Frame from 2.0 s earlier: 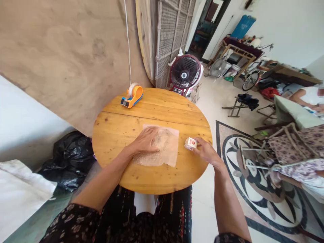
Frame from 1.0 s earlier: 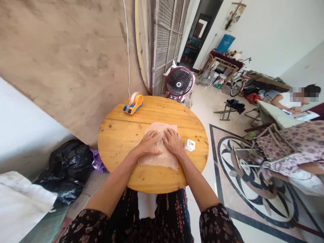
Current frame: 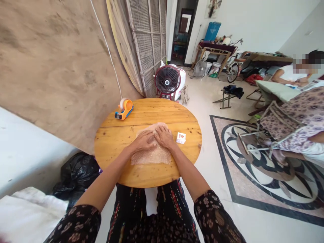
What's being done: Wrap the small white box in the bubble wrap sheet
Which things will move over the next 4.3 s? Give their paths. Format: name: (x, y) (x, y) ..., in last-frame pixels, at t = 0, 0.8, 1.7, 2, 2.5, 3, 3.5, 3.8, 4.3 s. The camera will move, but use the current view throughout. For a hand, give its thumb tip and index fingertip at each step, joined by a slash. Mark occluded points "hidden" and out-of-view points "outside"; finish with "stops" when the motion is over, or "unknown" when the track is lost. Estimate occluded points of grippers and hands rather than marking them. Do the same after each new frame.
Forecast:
small white box: (181, 138) (181, 138) (178, 133) (147, 134) (151, 139) stops
bubble wrap sheet: (152, 144) (151, 143) (141, 145) (141, 145) (141, 145) (144, 142) stops
right hand: (156, 135)/(156, 129) (157, 139)/(158, 130) (177, 137)/(178, 130) (147, 141)/(148, 131) (151, 143)/(150, 136) (152, 145)/(150, 133) (152, 144)/(150, 135) (153, 144)/(151, 132) (154, 144)/(149, 134)

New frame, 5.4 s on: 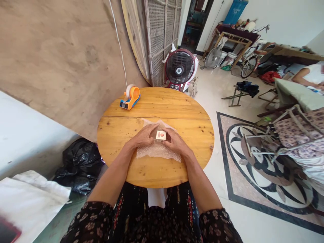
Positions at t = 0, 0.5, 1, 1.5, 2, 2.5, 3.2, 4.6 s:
bubble wrap sheet: (159, 141) (160, 141) (158, 138) (161, 131) (159, 132) (160, 132) (159, 132) (159, 136)
left hand: (150, 138)/(160, 125) (150, 136)/(159, 124) (153, 135)/(159, 130) (155, 133)/(160, 129) (156, 135)/(157, 133) (152, 133)/(151, 134) (154, 133)/(153, 134) (155, 136)/(155, 134)
right hand: (165, 143)/(161, 128) (164, 141)/(163, 129) (159, 164)/(153, 142) (165, 140)/(164, 140) (164, 147)/(163, 133) (171, 132)/(170, 133) (170, 134)/(170, 131) (167, 136)/(164, 134)

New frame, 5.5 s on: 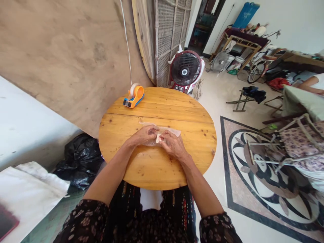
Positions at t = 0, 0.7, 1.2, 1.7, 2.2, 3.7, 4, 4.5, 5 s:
bubble wrap sheet: (161, 136) (159, 137) (159, 137) (160, 135) (161, 132) (165, 134) (166, 134) (164, 132) (167, 131)
left hand: (157, 136)/(159, 131) (150, 139)/(143, 138) (152, 139)/(151, 141) (155, 137)/(153, 141) (157, 137)/(156, 139) (161, 141)/(165, 142) (161, 141)/(163, 144) (160, 140)/(164, 142) (160, 142)/(164, 141)
right hand: (161, 142)/(159, 137) (161, 142)/(159, 138) (161, 141)/(159, 138) (161, 141)/(159, 138) (161, 141)/(159, 138) (163, 143)/(164, 138) (169, 143)/(166, 133) (168, 127)/(169, 112) (170, 120)/(170, 118)

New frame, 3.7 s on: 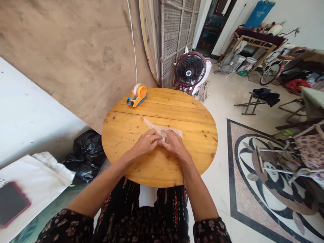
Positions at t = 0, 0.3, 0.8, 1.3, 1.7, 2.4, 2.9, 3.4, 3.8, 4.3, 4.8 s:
bubble wrap sheet: (163, 132) (163, 132) (162, 130) (166, 130) (169, 135) stops
right hand: (160, 142)/(162, 137) (167, 141)/(164, 132) (166, 126)/(168, 111) (169, 119)/(169, 117) (172, 121)/(171, 121) (171, 119)/(172, 121) (174, 115)/(175, 121) (168, 124)/(170, 116) (169, 121)/(170, 117) (170, 122)/(171, 116) (171, 122)/(173, 116)

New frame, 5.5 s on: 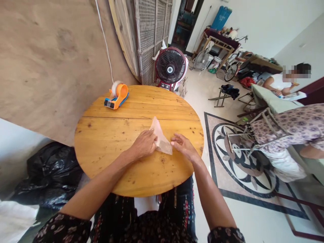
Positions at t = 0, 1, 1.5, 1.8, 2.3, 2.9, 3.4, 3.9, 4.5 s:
bubble wrap sheet: (160, 138) (157, 133) (157, 133) (157, 133) (156, 132) (156, 133) (157, 132) (156, 132) (159, 134)
left hand: (152, 143)/(156, 142) (154, 142)/(156, 143) (154, 142)/(155, 143) (152, 143)/(158, 135) (152, 143)/(158, 142) stops
right hand: (171, 143)/(173, 134) (160, 137)/(163, 141) (158, 142)/(157, 140) (160, 144)/(158, 137) (160, 149)/(161, 134) (160, 151)/(163, 133) (169, 132)/(169, 126) (162, 124)/(160, 124) (161, 129)/(160, 126)

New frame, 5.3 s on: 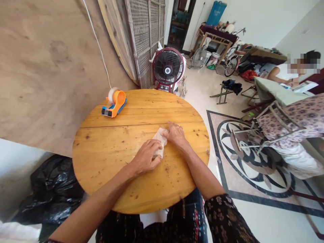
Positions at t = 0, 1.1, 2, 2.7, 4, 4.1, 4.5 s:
bubble wrap sheet: (160, 142) (157, 139) (157, 146) (153, 149) (154, 153) stops
left hand: (158, 156)/(162, 151) (157, 155)/(161, 150) (156, 153)/(159, 149) (155, 155)/(152, 139) (148, 152)/(151, 153) stops
right hand: (163, 133)/(167, 124) (159, 128)/(163, 129) (158, 142)/(164, 143) (158, 155)/(159, 158) (157, 163)/(154, 147) (156, 163)/(154, 144) (160, 158)/(152, 147)

